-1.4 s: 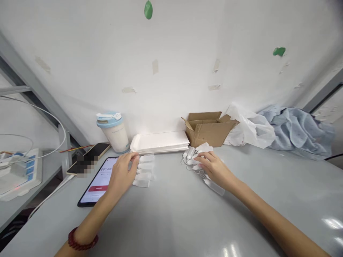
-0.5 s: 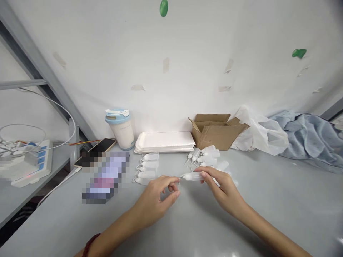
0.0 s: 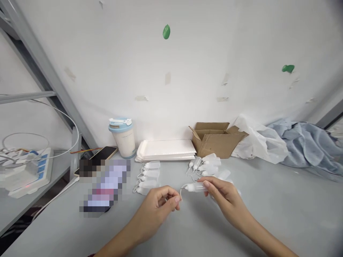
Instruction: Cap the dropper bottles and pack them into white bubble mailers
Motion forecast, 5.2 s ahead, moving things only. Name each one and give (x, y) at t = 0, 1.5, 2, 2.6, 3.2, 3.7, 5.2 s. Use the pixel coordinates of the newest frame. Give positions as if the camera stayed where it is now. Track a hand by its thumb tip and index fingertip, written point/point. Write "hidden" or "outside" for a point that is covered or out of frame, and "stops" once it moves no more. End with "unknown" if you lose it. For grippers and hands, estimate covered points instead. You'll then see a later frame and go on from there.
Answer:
translucent dropper bottle with white cap: (195, 187) (198, 193) (197, 195) (194, 201) (194, 198) (173, 174) (154, 166)
left hand: (181, 197)/(181, 206) (181, 196)/(183, 205) (182, 198)/(183, 208) (182, 202)/(182, 214) (178, 191)/(184, 202) (162, 175)/(162, 183) (149, 166)/(152, 166)
right hand: (205, 182)/(199, 189) (207, 183)/(202, 194) (205, 185)/(202, 196) (200, 189)/(203, 206) (200, 187)/(204, 204) (199, 190)/(196, 177) (193, 163)/(193, 169)

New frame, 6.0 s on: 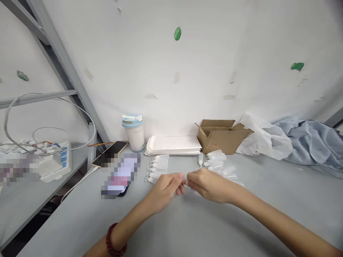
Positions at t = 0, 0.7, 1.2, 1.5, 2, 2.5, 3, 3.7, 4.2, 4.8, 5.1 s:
left hand: (184, 175)/(187, 191) (194, 191)/(193, 199) (193, 192)/(191, 202) (189, 187)/(187, 198) (187, 181)/(185, 194) (188, 178)/(188, 190) (190, 179)/(189, 192) (191, 181)/(188, 195) (191, 180)/(187, 197) (189, 184)/(188, 198) (191, 188)/(191, 199)
right hand: (190, 181)/(194, 190) (193, 194)/(201, 203) (194, 191)/(203, 203) (192, 192)/(199, 203) (193, 186)/(196, 199) (193, 184)/(202, 199) (195, 182)/(199, 198) (197, 185)/(203, 204) (196, 188)/(203, 206) (195, 189)/(198, 204) (194, 189)/(201, 206)

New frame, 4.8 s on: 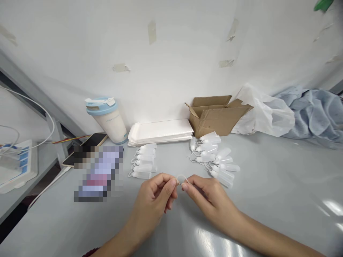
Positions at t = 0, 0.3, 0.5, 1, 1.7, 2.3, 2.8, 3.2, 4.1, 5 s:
translucent dropper bottle with white cap: (184, 187) (185, 188) (185, 188) (188, 191) (193, 186) (190, 205) (143, 193) (139, 190) (143, 188) (137, 188)
translucent dropper bottle with white cap: (193, 143) (193, 143) (193, 143) (193, 143) (193, 143) (193, 143) (193, 143) (193, 143) (191, 144) (185, 187)
left hand: (176, 178)/(176, 195) (179, 183)/(180, 196) (178, 183)/(180, 195) (178, 182)/(182, 190) (180, 183)/(178, 194) (172, 206)/(171, 216) (129, 191)/(123, 201) (130, 184)/(118, 193) (140, 192)/(145, 189) (152, 187)/(155, 185)
right hand: (183, 184)/(188, 200) (183, 183)/(192, 201) (182, 182)/(189, 199) (183, 176)/(185, 196) (182, 183)/(185, 186) (177, 204)/(180, 204) (202, 152)/(200, 155) (206, 146)/(199, 149) (195, 144)/(192, 145) (185, 190)/(182, 187)

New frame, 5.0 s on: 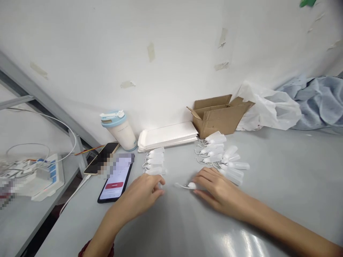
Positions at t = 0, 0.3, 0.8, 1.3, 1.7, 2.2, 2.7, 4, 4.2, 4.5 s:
translucent dropper bottle with white cap: (195, 186) (196, 187) (201, 181) (199, 184) (199, 184) (200, 189) (199, 191) (199, 191) stops
left hand: (164, 188)/(166, 186) (178, 191)/(183, 183) (183, 184)/(181, 200) (186, 183)/(190, 193) (186, 181)/(190, 192) (189, 189)/(193, 200) (191, 199)/(195, 205) (187, 192)/(189, 202) (185, 193)/(187, 208) (187, 189)/(185, 203)
right hand: (196, 189)/(192, 186) (196, 189)/(189, 189) (200, 176)/(198, 188) (199, 180)/(197, 192) (199, 179)/(197, 191) (198, 185)/(194, 194) (197, 185)/(196, 197) (194, 193)/(190, 189) (197, 195)/(189, 189) (201, 192)/(189, 188)

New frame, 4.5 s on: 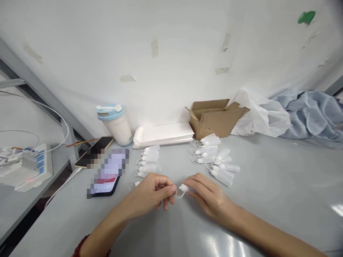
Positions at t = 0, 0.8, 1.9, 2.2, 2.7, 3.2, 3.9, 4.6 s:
translucent dropper bottle with white cap: (188, 188) (156, 174) (139, 192) (139, 195) (148, 192) (138, 189) stops
translucent dropper bottle with white cap: (222, 178) (222, 178) (221, 179) (221, 178) (222, 178) (220, 181) (199, 195) (196, 189)
left hand: (179, 187)/(176, 201) (141, 174)/(138, 184) (138, 185)/(133, 190) (137, 196)/(140, 196) (151, 192)/(151, 195) (154, 172)/(153, 182) (182, 191)/(183, 179) (182, 185)/(183, 195)
right hand: (192, 191)/(181, 187) (203, 169)/(197, 169) (213, 171)/(223, 180) (216, 175)/(219, 177) (220, 176)/(220, 176) (220, 184)/(217, 181) (195, 193)/(196, 195) (193, 187)/(189, 197)

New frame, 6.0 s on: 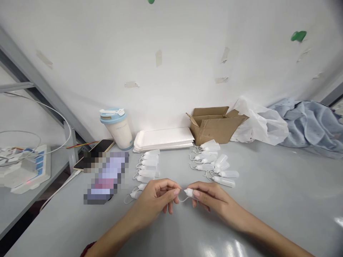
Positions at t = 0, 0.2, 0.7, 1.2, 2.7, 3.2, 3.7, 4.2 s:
left hand: (181, 190)/(183, 196) (180, 188)/(182, 195) (181, 190)/(183, 198) (181, 188)/(182, 197) (181, 192)/(185, 200) (181, 191)/(183, 199) (183, 195)/(182, 204) (185, 195)/(184, 200)

